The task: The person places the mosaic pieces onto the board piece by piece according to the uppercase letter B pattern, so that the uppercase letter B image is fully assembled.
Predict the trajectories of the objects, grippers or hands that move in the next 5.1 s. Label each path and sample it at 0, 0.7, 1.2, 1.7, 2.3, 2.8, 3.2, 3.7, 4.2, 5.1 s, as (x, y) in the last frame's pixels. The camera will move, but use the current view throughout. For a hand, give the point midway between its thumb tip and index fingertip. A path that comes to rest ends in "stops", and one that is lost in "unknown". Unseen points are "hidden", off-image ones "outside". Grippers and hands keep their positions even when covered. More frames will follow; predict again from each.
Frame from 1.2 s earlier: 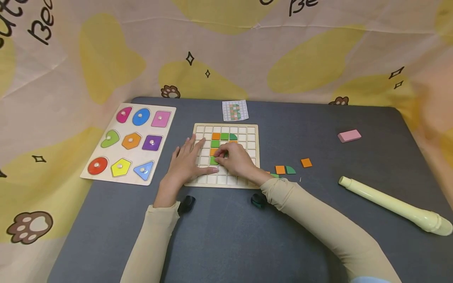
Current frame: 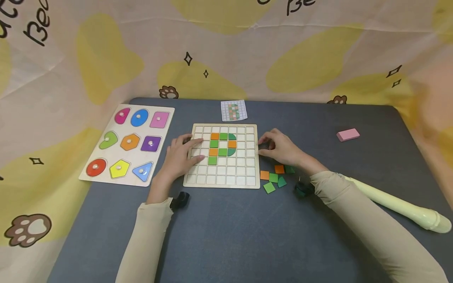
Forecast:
orange square tile: (279, 169) (280, 170) (259, 156) (229, 157) (221, 161) stops
teal quarter-circle tile: (290, 169) (290, 169) (290, 169) (290, 169) (290, 169) (290, 169) (289, 170) (289, 170) (281, 165) (231, 161)
right hand: (256, 150) (275, 172) (255, 156) (227, 156) (220, 159) (235, 159) (257, 163) (284, 173) (276, 169) (229, 159)

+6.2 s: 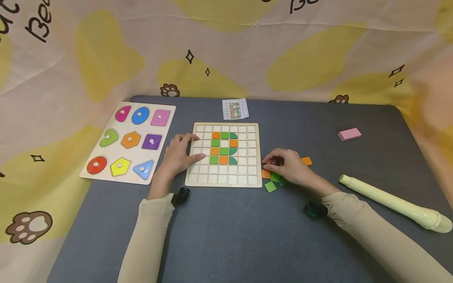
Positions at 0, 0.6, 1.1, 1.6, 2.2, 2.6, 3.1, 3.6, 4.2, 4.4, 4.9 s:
orange square tile: (266, 174) (266, 174) (266, 173) (254, 165) (218, 170) (213, 169) stops
right hand: (261, 166) (272, 175) (265, 175) (252, 165) (216, 169) (211, 168) (210, 168) (210, 168) (246, 167) (262, 166) (281, 172)

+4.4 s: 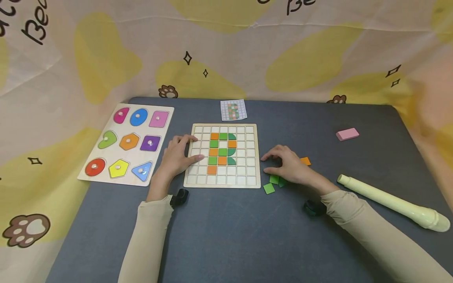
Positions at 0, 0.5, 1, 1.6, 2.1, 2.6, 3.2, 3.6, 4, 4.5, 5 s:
green square tile: (274, 179) (274, 179) (272, 173) (240, 168) (231, 170) stops
orange square tile: (305, 161) (305, 161) (305, 161) (305, 161) (305, 161) (305, 161) (304, 162) (303, 163) (286, 162) (247, 167) (228, 177)
right hand: (261, 166) (280, 172) (267, 176) (238, 168) (229, 169) (238, 170) (279, 165) (297, 166) (281, 165) (243, 168) (224, 179)

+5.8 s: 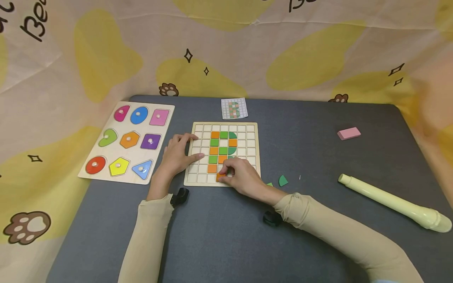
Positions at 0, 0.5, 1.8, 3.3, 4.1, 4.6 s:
teal quarter-circle tile: (283, 181) (283, 181) (282, 181) (273, 178) (235, 179) (230, 178)
right hand: (216, 179) (218, 180) (274, 184) (266, 180) (234, 179) (228, 177)

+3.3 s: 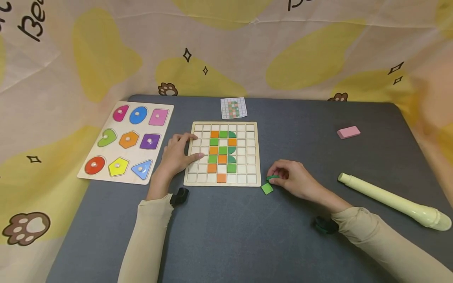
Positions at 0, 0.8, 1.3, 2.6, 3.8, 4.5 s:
teal quarter-circle tile: (273, 177) (235, 178) (230, 177) (231, 178) hidden hidden
green square tile: (267, 188) hidden hidden (261, 190) (212, 178) (211, 178)
right hand: (266, 180) (234, 179) (228, 177) (261, 191) (214, 182) (212, 183)

